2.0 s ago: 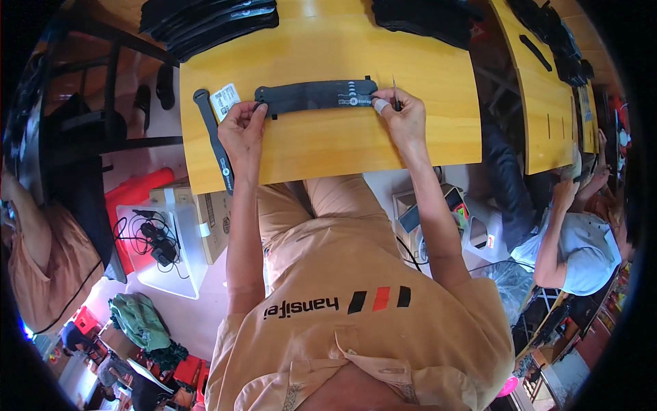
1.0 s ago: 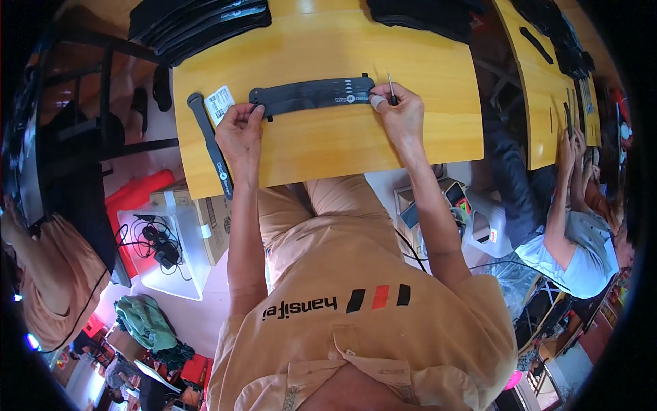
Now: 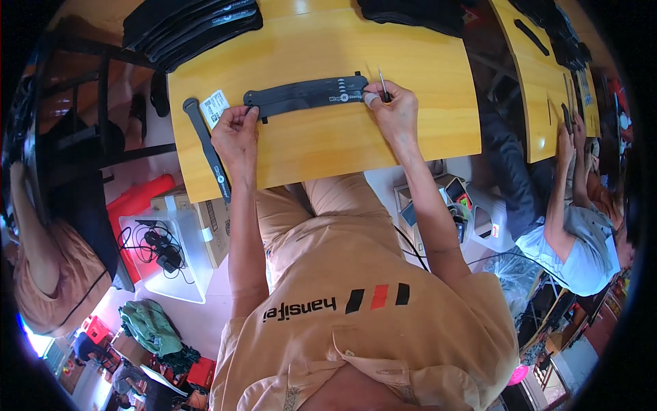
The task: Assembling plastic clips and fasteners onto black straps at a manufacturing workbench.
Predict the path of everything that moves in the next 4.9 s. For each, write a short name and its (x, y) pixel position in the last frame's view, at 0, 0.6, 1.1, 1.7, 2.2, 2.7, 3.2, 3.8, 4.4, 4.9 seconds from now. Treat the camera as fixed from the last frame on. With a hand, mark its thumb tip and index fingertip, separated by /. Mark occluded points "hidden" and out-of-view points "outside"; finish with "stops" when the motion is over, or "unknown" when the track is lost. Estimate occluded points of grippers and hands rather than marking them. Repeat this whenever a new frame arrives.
awl with orange handle: (386, 95) (382, 93) (382, 92) (385, 83) (391, 80) (397, 92) (308, 187) (321, 210) stops
stuck-together bunch of black straps: (207, 148) (207, 148) (207, 148) (207, 148) (207, 148) (208, 153) (220, 164) (200, 182) (191, 188) (201, 205)
left hand: (254, 109)/(251, 112) (253, 109)/(249, 112) (252, 105)/(247, 108) (253, 104)/(242, 108) (234, 111)/(227, 113) (227, 159)/(214, 162) (255, 173)/(257, 162) (250, 183)/(255, 170) (262, 190)/(251, 176) (274, 194)/(254, 178)
right hand: (369, 95)/(369, 91) (369, 94)/(369, 91) (371, 91)/(371, 90) (367, 89)/(370, 89) (374, 81)/(373, 82) (383, 85)/(381, 82) (287, 195)/(280, 179) (325, 209)/(294, 180) (322, 206)/(285, 178) (312, 200)/(287, 170)

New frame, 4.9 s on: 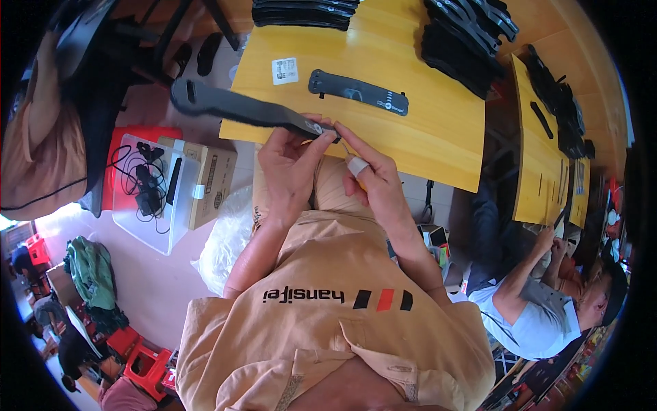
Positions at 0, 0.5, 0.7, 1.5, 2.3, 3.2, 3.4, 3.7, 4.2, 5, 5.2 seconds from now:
awl with orange handle: (356, 171) (354, 180) (352, 178) (345, 158) (349, 154) (355, 160) (356, 155) (364, 169) (359, 167) (356, 170) hidden
stuck-together bunch of black straps: (265, 114) (347, 221) (348, 222) (334, 188) (261, 92) (260, 89) (272, 88) (287, 92) (284, 86) (329, 100) (325, 101)
left hand: (329, 135)/(317, 118) (339, 146)/(339, 128) (338, 144)/(338, 129) (322, 133)/(322, 117) (310, 114)/(312, 104) (312, 117)/(313, 107) (307, 111)/(316, 106) (309, 118)/(321, 116) (324, 126)/(327, 118) (328, 124)/(339, 141) (334, 142)/(326, 153)
right hand: (353, 158)/(340, 128) (349, 158)/(343, 127) (345, 152)/(340, 124) (340, 147)/(337, 115) (344, 144)/(337, 116) (349, 147)/(338, 124) (353, 144)/(341, 119) (354, 153)/(338, 130) (358, 162)/(343, 135) (350, 163)/(338, 139) (353, 159)/(341, 135)

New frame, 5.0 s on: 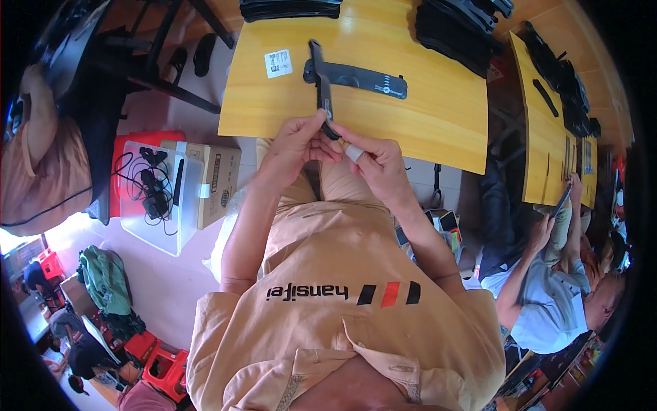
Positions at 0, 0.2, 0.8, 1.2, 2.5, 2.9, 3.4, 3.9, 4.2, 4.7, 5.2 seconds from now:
awl with orange handle: (356, 157) hidden hidden hidden (512, 167) (531, 165) (520, 157) (422, 171) (423, 161) (431, 150) (440, 146)
stuck-together bunch of black straps: (323, 88) (319, 90) (323, 98) (324, 99) (232, 154) (207, 88) (252, 84) stops
black strap with white logo: hidden hidden hidden hidden (472, 132) (495, 142) (476, 100) (331, 135) (346, 141) (356, 130) (356, 122)
left hand: (324, 113)/(337, 130) (332, 130)/(325, 142) (337, 143)/(326, 148) (338, 144)/(333, 162) (146, 175)/(150, 187) (186, 137)/(194, 153) (237, 131)/(262, 148) (347, 126)/(367, 131) (342, 126)/(358, 130) (317, 111)/(329, 110) (315, 103)/(330, 106)
right hand: (351, 151)/(336, 127) (353, 146)/(338, 123) (353, 156)/(334, 133) (360, 157)/(340, 135) (546, 142)/(537, 138) (538, 149)/(530, 158) (508, 140)/(508, 124) (398, 169)/(395, 151) (401, 156)/(398, 152) (413, 147)/(407, 144) (448, 119)/(418, 124)

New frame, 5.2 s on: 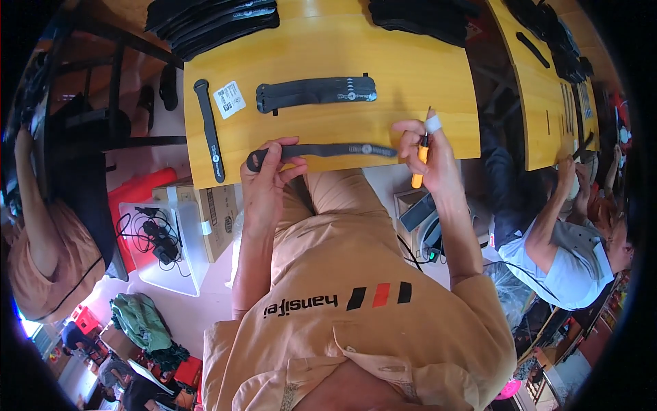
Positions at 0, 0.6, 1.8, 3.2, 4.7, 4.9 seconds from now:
awl with orange handle: (423, 150) (408, 151) (396, 105) (393, 103) (388, 99) (387, 98)
black strap with white logo: (322, 150) (322, 150) (319, 102) stops
left hand: (273, 144)/(290, 140) (274, 147)/(289, 141) (266, 106)/(262, 107) (266, 105)/(262, 106) stops
right hand: (427, 116)/(394, 130) (392, 138)/(385, 135) (381, 99)/(380, 100) stops

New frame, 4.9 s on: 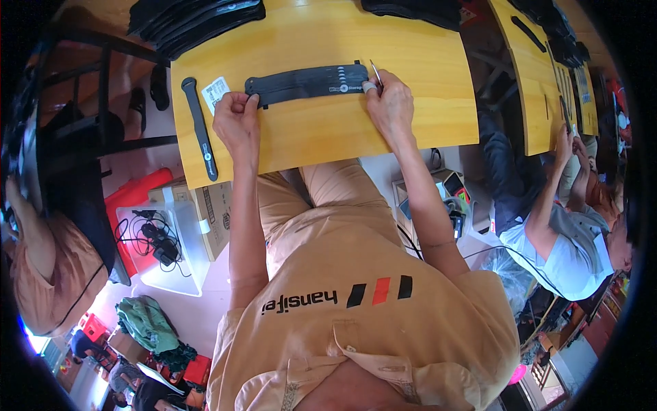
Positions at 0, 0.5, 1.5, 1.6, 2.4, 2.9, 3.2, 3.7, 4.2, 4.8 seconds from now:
awl with orange handle: (380, 84) (383, 78) (363, 105) (363, 102) (298, 182) (327, 172) (313, 181) (312, 182) (325, 194) (319, 172)
stuck-together bunch of black straps: (199, 127) (199, 127) (199, 127) (199, 127) (226, 140) (204, 139) (198, 141) (191, 147) (197, 188) (192, 189)
left hand: (255, 98)/(247, 100) (250, 97)/(240, 95) (305, 116)/(268, 80) (285, 114)/(243, 85) (253, 153)/(246, 145) (242, 154)/(250, 142) (249, 158)/(248, 145) (254, 163)/(246, 148) (271, 173)/(252, 151) (273, 187)/(258, 168)
right hand: (369, 84)/(375, 86) (373, 79)/(377, 78) (360, 106)/(358, 79) (362, 102)/(359, 77) (278, 171)/(274, 161) (312, 154)/(292, 144) (313, 178)/(288, 141) (312, 180)/(284, 144) (309, 180)/(285, 144) (312, 162)/(291, 123)

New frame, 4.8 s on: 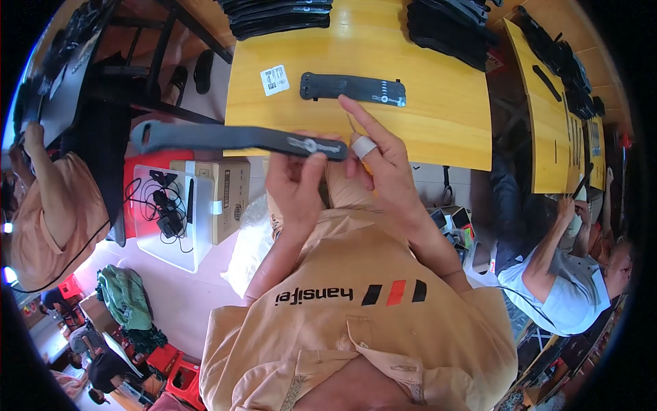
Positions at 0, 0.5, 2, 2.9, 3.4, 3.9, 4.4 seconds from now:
awl with orange handle: (362, 150) (352, 168) (355, 167) (352, 165) (353, 169) (358, 181) hidden
stuck-together bunch of black straps: (244, 138) (254, 118) (248, 181) (243, 134) (247, 147) (289, 114) (297, 117)
left hand: (321, 152)/(312, 133) (295, 136)/(299, 123) (326, 153)/(311, 127) (317, 146)/(312, 130) (327, 150)/(321, 133) (314, 147)/(326, 144) (330, 152)/(329, 162)
right hand: (359, 139)/(347, 106) (356, 169)/(337, 127) (354, 167)/(335, 128) (353, 161)/(343, 119) (356, 164)/(349, 121) (363, 178)/(335, 152) (362, 172)/(337, 148)

